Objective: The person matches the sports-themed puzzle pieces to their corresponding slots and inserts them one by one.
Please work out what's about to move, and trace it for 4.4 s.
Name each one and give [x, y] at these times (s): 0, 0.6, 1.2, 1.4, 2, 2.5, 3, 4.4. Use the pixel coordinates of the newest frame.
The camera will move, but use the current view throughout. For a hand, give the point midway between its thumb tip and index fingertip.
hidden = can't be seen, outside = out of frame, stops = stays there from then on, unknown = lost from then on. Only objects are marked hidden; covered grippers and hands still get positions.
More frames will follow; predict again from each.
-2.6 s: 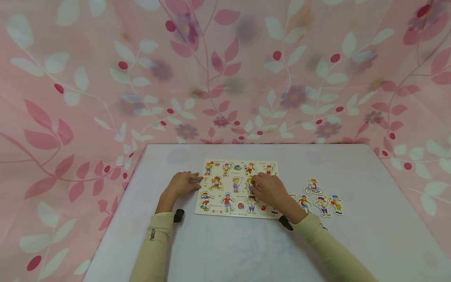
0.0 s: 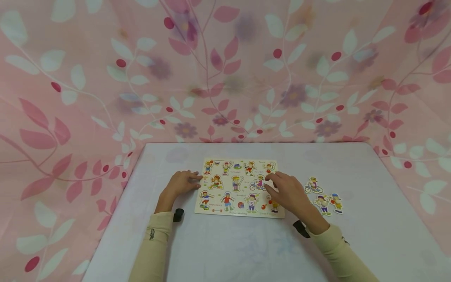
cyclist puzzle piece: [313, 186] [313, 186] [313, 187] [313, 186] [304, 185] [291, 187] [273, 185] [258, 184]
right hand: [263, 186] [294, 183] [311, 187] [312, 188] [306, 187] [292, 190] [273, 187] [262, 181]

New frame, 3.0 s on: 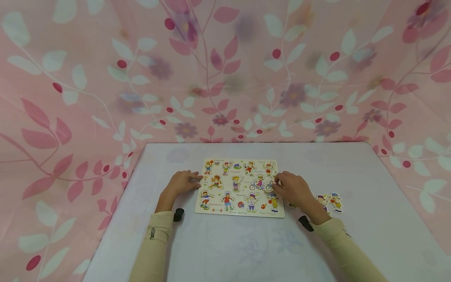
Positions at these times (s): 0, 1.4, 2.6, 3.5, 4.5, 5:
cyclist puzzle piece: [273, 185] [258, 183] stops
skateboarder puzzle piece: [291, 203] [291, 203] [291, 203] [290, 198] [253, 196] [219, 196]
right hand: [273, 187] [262, 180] [283, 198] [289, 199] [251, 198] [215, 196]

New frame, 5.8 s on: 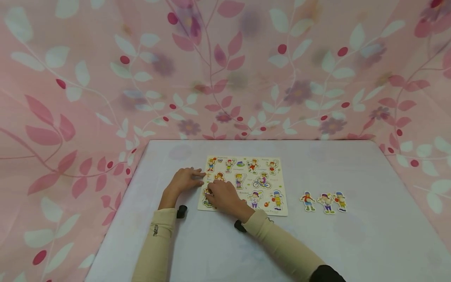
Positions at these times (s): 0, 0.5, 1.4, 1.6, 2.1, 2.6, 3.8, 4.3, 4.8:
skater in red shirt and blue shorts puzzle piece: [308, 201] [308, 201] [308, 201] [308, 201] [308, 201] [308, 201] [275, 201] [253, 200] [233, 198]
right hand: [206, 196] [209, 195] [255, 202] [267, 202] [297, 203] [308, 203] [275, 202] [251, 201] [232, 199]

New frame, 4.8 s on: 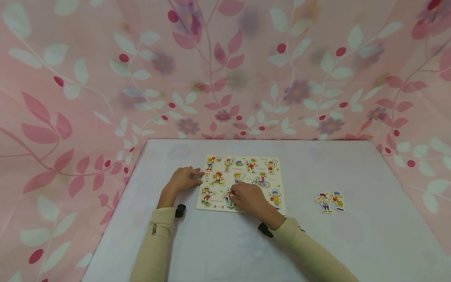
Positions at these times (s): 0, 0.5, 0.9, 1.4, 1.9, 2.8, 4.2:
right hand: [231, 198] [228, 199] [228, 200] [228, 198] [249, 202] [300, 204] [323, 206]

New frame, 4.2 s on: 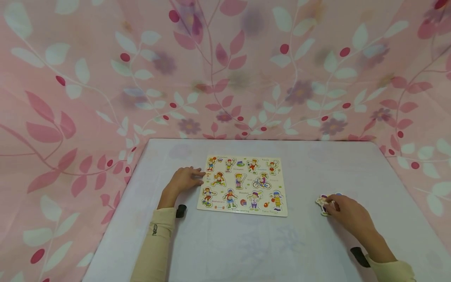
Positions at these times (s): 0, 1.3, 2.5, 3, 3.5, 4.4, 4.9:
player in purple cap and white jersey puzzle piece: [325, 204] [270, 201] [254, 201] stops
right hand: [325, 207] [269, 203] [254, 202] [271, 199] [304, 199] [339, 204] [342, 205]

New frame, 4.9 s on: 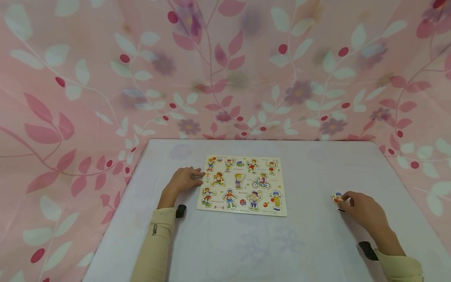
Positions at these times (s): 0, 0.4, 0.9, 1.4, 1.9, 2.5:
ball player in yellow with blue cap puzzle piece: [339, 201] [330, 198] [304, 201] [286, 201] [277, 200] [276, 201]
right hand: [341, 205] [331, 202] [305, 204] [287, 204] [277, 203] [276, 203]

